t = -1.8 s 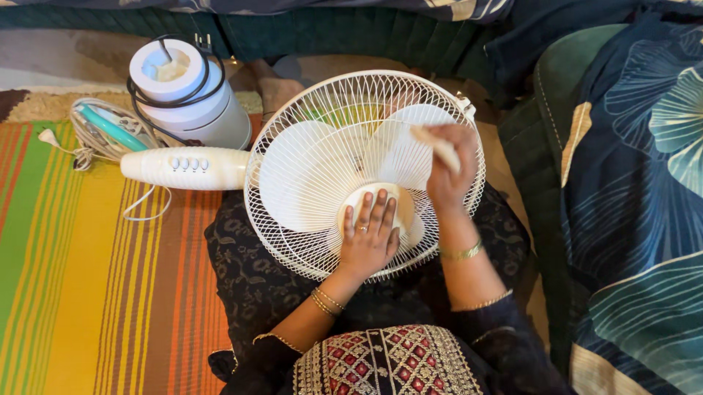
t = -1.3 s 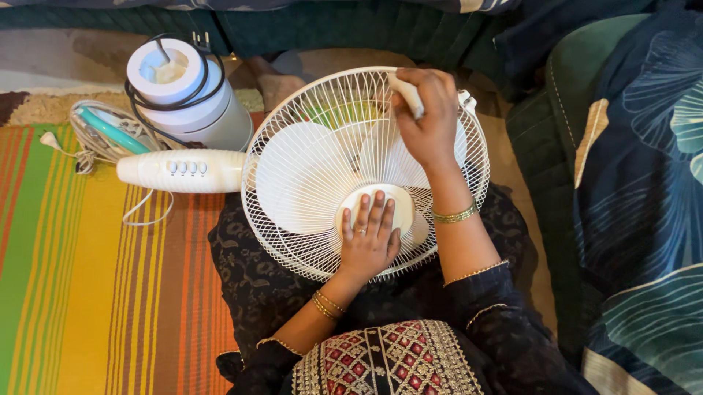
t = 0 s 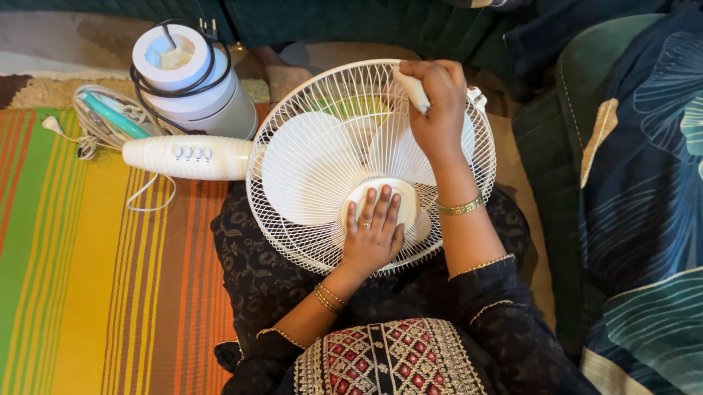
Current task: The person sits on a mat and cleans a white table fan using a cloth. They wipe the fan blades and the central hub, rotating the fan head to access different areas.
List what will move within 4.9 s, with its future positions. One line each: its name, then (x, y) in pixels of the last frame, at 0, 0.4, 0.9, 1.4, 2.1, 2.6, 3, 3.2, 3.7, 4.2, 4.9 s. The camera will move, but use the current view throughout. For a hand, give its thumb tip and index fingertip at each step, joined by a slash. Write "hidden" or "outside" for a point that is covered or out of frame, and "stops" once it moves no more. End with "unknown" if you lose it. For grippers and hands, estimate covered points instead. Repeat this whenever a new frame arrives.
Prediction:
small white cloth: (414, 90) (408, 112) (398, 166) (395, 174) (404, 162) (425, 75) (427, 73) (423, 77) (427, 75) (427, 77) (410, 154)
left hand: (400, 224)/(394, 195) (399, 225)/(395, 194) (399, 224)/(392, 194) (399, 223)/(390, 194) (400, 222)/(396, 191) (402, 224)/(399, 194) (402, 227)/(404, 197) (374, 217)/(371, 189) (322, 190)/(281, 163) unknown
right hand: (410, 87)/(405, 69) (409, 109)/(402, 95) (396, 156)/(393, 142) (390, 173)/(391, 150) (400, 162)/(399, 144) (419, 78)/(412, 60) (423, 78)/(416, 58) (423, 84)/(415, 61) (427, 81)/(420, 59) (424, 82)/(418, 61) (403, 136)/(403, 131)

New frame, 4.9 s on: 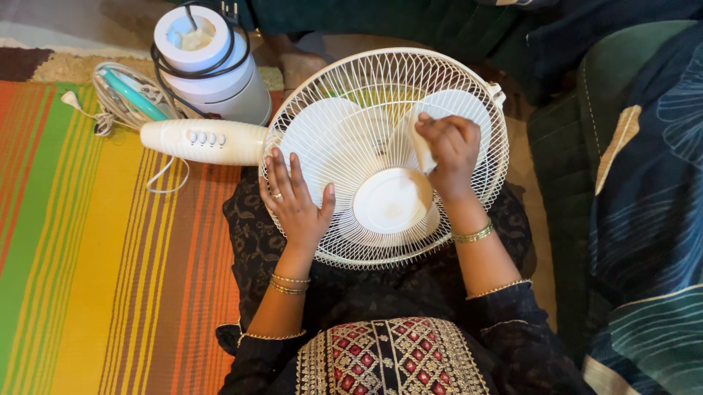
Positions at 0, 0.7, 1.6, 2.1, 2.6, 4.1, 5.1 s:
white table fan: (380, 159) (375, 162) (391, 147) (391, 154) (392, 151) (382, 151) (379, 143)
small white cloth: (424, 148) (409, 189) (425, 15) (461, 20) (460, 16) (439, 46) (424, 116)
left hand: (331, 183)/(291, 154) (322, 186)/(282, 159) (314, 155)/(270, 131) (327, 134)/(284, 103) (329, 136)/(284, 105) (386, 32)/(356, 16) (407, 59)/(361, 12)
right hand: (419, 130)/(419, 125) (396, 175)/(401, 164) (425, 23)/outside (454, 20)/(456, 11) (455, 16)/(453, 4) (449, 55)/(440, 30) (431, 125)/(422, 98)

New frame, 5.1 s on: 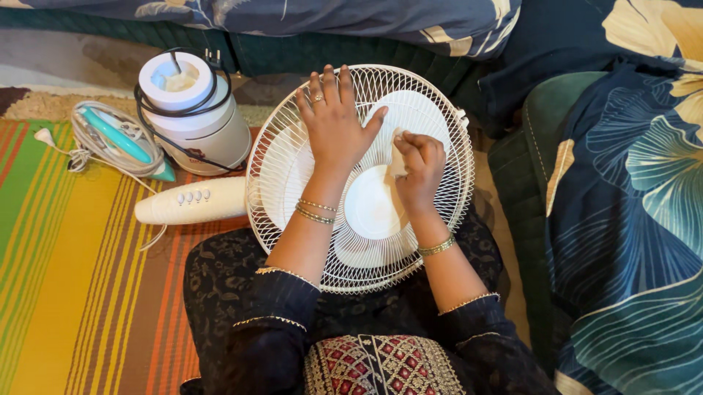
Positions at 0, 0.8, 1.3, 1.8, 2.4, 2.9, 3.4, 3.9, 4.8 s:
white table fan: (358, 181) (362, 187) (358, 184) (360, 181) (362, 183) (362, 187) (365, 185) (362, 183) (369, 195)
small white cloth: (400, 157) (406, 90) (398, 86) (398, 106) (391, 179) (386, 77) (389, 94) (388, 157) (425, 116)
left hand: (382, 106)/(340, 66) (383, 107)/(339, 69) (380, 107)/(336, 70) (377, 106)/(335, 70) (378, 107)/(339, 71) (378, 109)/(337, 72) (374, 112)/(339, 75) (381, 115)/(335, 72) (380, 122)/(333, 78)
right hand: (406, 164)/(397, 140) (413, 101)/(404, 74) (408, 92)/(393, 73) (404, 119)/(391, 94) (392, 172)/(385, 171) (391, 72)/(379, 59) (395, 100)/(385, 91) (385, 155)/(381, 151) (423, 105)/(419, 107)

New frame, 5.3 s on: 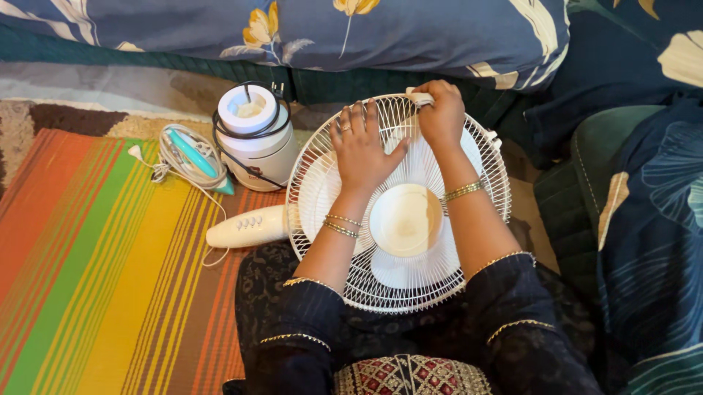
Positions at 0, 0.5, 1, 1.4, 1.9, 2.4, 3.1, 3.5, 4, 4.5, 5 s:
small white cloth: (421, 99) (408, 99) (402, 103) (404, 125) (406, 168) (410, 210) (391, 100) (394, 102) (395, 111) (397, 126) (401, 146)
left hand: (408, 140)/(367, 100) (406, 138)/(367, 100) (405, 141)/(367, 102) (392, 133)/(367, 102) stops
right hand: (424, 97)/(417, 93) (417, 99)/(404, 84) (410, 106)/(398, 92) (414, 134)/(403, 112) (415, 174)/(404, 154) (422, 217)/(411, 193) (398, 98)/(386, 93) (405, 105)/(390, 96) (405, 127)/(390, 101) (407, 142)/(393, 118) (413, 162)/(397, 135)

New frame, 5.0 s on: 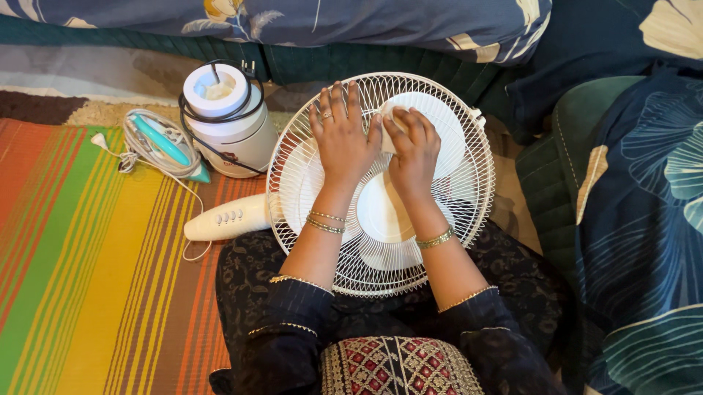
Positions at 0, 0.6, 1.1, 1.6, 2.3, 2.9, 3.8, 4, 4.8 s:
small white cloth: (390, 129) (392, 160) (394, 170) (397, 188) (430, 109) (365, 124) (383, 78) (383, 76) (384, 96)
left hand: (376, 116)/(351, 83) (378, 117)/(352, 84) (377, 116)/(351, 84) (377, 117)/(351, 85) (371, 116)/(352, 86) (359, 121)/(349, 112) (376, 87)/(380, 75) (374, 89)/(379, 77) (380, 118)/(392, 106)
right hand: (402, 146)/(386, 118) (405, 169)/(391, 143) (410, 181)/(392, 157) (410, 198)/(395, 172) (433, 114)/(435, 104) (418, 38)/(397, 36) (398, 59)/(403, 72) stops

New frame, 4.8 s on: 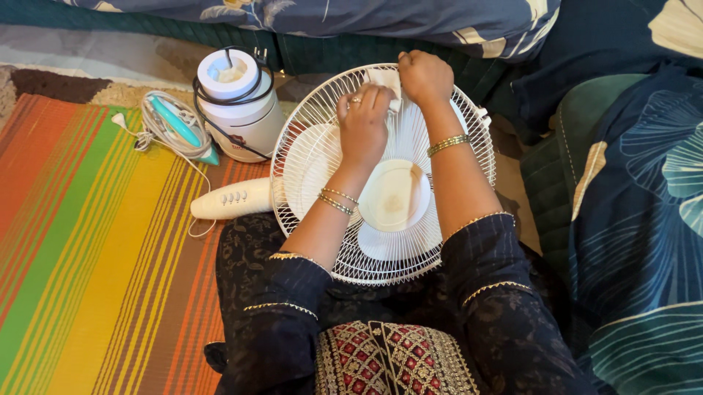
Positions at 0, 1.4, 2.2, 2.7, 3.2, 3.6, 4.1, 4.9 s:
small white cloth: (384, 86) (386, 141) (375, 73) (375, 81) (382, 97) (393, 120) (392, 133) (356, 71)
left hand: (380, 107)/(392, 96) (382, 161)/(389, 146) (375, 80)/(369, 74) (379, 102)/(376, 87) (386, 119)/(383, 101) (398, 139)/(392, 121) (400, 156)/(396, 140) (355, 80)/(339, 61)

